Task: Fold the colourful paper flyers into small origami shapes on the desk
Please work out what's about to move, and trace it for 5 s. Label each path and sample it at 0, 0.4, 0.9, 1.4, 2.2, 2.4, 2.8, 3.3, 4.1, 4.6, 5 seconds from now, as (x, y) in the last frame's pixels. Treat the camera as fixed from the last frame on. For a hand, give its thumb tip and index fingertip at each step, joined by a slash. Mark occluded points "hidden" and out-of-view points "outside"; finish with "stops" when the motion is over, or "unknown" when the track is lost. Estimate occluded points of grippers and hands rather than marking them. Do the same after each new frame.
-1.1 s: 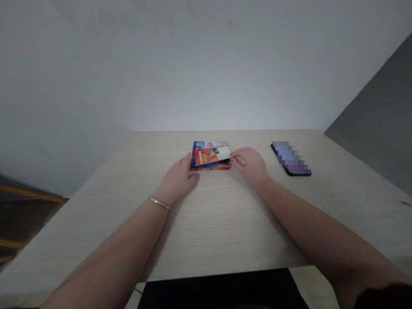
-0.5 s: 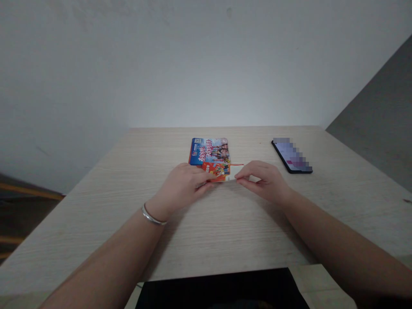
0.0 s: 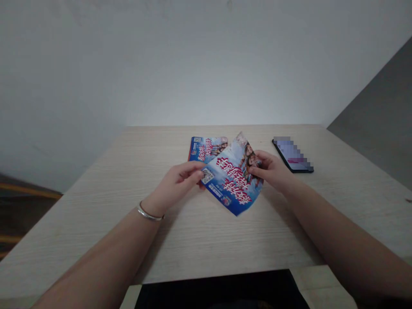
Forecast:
colourful blue and orange paper flyer: (233, 175) (235, 201) (233, 202) (234, 201) (234, 182) (232, 181) (226, 181) stops
left hand: (204, 172)/(209, 173) (200, 167)/(200, 153) (206, 160)/(202, 151) (224, 205)/(224, 177) (210, 189)/(208, 192) (209, 189)/(205, 193) (205, 189)/(200, 193) (208, 183)/(205, 176) (218, 188)/(217, 181) (208, 186)/(214, 175) (199, 186)/(207, 178)
right hand: (244, 171)/(243, 164) (240, 185)/(234, 174) (238, 187)/(231, 176) (243, 176)/(236, 166) (247, 196)/(237, 178) (248, 203)/(235, 178) (239, 191)/(243, 193) (235, 180)/(233, 169) (227, 188)/(226, 171) (241, 190)/(233, 172) (247, 191)/(238, 169)

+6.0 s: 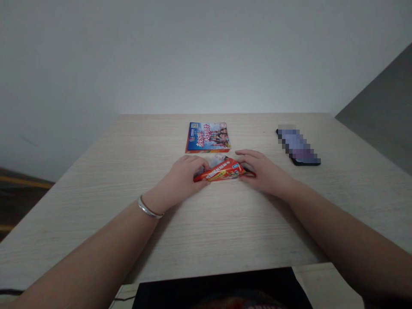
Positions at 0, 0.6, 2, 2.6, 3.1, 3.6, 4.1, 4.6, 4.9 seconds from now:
colourful blue and orange paper flyer: (223, 169) (233, 188) (223, 180) (224, 171) (222, 174) (222, 173) (220, 182) stops
left hand: (207, 180)/(208, 173) (204, 176)/(218, 175) (211, 187)/(218, 184) (208, 176)/(207, 179) (210, 173)/(213, 161) (212, 178)/(214, 169) (214, 178)/(213, 165) (215, 173)/(215, 172) (221, 174)/(213, 180)
right hand: (240, 177)/(231, 165) (247, 171)/(238, 177) (234, 205)/(225, 189) (235, 173)/(235, 180) (232, 173)/(229, 163) (235, 169)/(231, 165) (228, 177)/(229, 171) (232, 173)/(231, 171) (225, 171)/(224, 172)

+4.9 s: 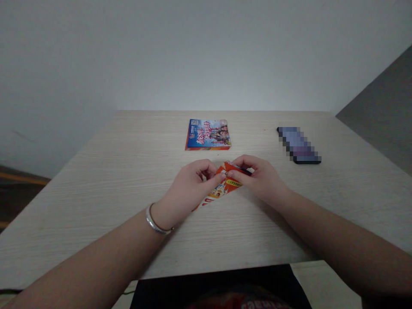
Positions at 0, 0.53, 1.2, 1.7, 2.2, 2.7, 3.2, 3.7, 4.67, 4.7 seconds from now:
colourful blue and orange paper flyer: (222, 183) (224, 183) (226, 180) (224, 185) (222, 193) (226, 186) (229, 164) (224, 158) (228, 155) (228, 155)
left hand: (225, 175)/(216, 182) (226, 176)/(226, 178) (223, 176)/(222, 178) (224, 172)/(222, 178) (226, 177)/(220, 181) (225, 176)/(222, 179) (220, 174)/(219, 166) (215, 171)/(210, 149) (211, 164)/(204, 155) (211, 164)/(206, 157)
right hand: (229, 173)/(228, 173) (228, 170)/(225, 169) (228, 173)/(227, 175) (226, 174)/(231, 181) (228, 177)/(236, 186) (228, 173)/(235, 184) (238, 168)/(241, 152) (240, 166)/(248, 168) (244, 161)/(250, 159) (244, 161)/(250, 159)

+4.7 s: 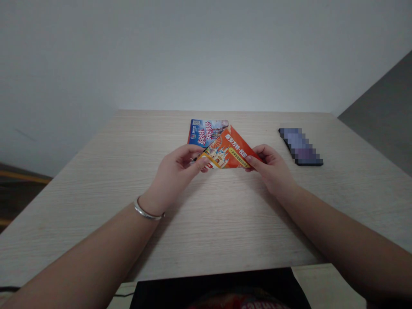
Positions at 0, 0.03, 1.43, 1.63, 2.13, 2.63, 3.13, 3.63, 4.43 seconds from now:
colourful blue and orange paper flyer: (227, 151) (227, 151) (230, 177) (230, 177) (230, 178) (236, 174) (236, 175) stops
left hand: (210, 160)/(203, 152) (210, 160)/(205, 154) (219, 174)/(225, 160) (220, 175)/(226, 162) (218, 174)/(227, 161) (221, 180)/(222, 169) (218, 179)/(210, 191) (236, 203)/(241, 188) (231, 209)/(242, 192)
right hand: (243, 158)/(250, 157) (243, 158)/(250, 156) (230, 159)/(230, 165) (230, 160)/(230, 165) (230, 160)/(229, 163) (236, 154)/(236, 160) (238, 156)/(240, 164) (234, 164)/(235, 171) (234, 161)/(234, 167)

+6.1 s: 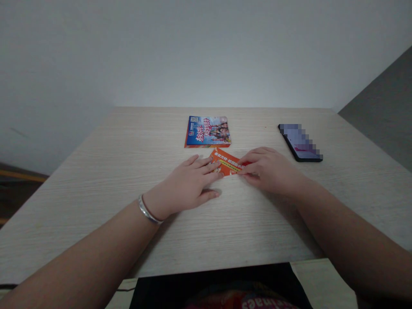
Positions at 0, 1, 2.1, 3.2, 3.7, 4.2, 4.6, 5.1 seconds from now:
left hand: (219, 195)/(225, 175) (219, 197)/(228, 176) (188, 180)/(183, 184) unknown
right hand: (244, 174)/(238, 175) (240, 178)/(231, 177) (247, 178)/(241, 181) (256, 176)/(252, 180) (267, 174)/(258, 178) (258, 167)/(259, 173) (230, 176)/(225, 169) (234, 176)/(224, 165)

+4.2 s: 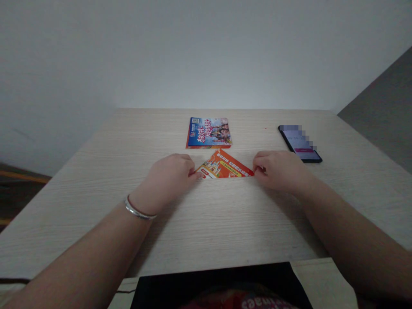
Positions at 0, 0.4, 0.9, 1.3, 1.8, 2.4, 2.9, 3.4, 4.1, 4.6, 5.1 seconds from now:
colourful blue and orange paper flyer: (223, 166) (220, 166) (223, 167) (224, 168) (225, 166) (220, 162) (216, 160) (215, 159) (218, 161) (225, 159) (228, 159)
left hand: (201, 172)/(189, 179) (216, 179)/(218, 170) (218, 179)/(218, 167) (217, 181)/(217, 162) (217, 178)/(217, 167) (220, 173)/(218, 171) (207, 166)/(202, 171) (205, 165)/(202, 169) (210, 167)/(208, 170) (199, 165)/(198, 167) (190, 166)/(190, 167)
right hand: (255, 168)/(256, 174) (227, 177)/(223, 170) (231, 177)/(222, 166) (239, 181)/(225, 167) (238, 176)/(225, 164) (227, 170)/(226, 171) (243, 164)/(241, 163) (253, 156)/(250, 154) (230, 169)/(229, 173) (245, 165)/(244, 167) (249, 165)/(248, 167)

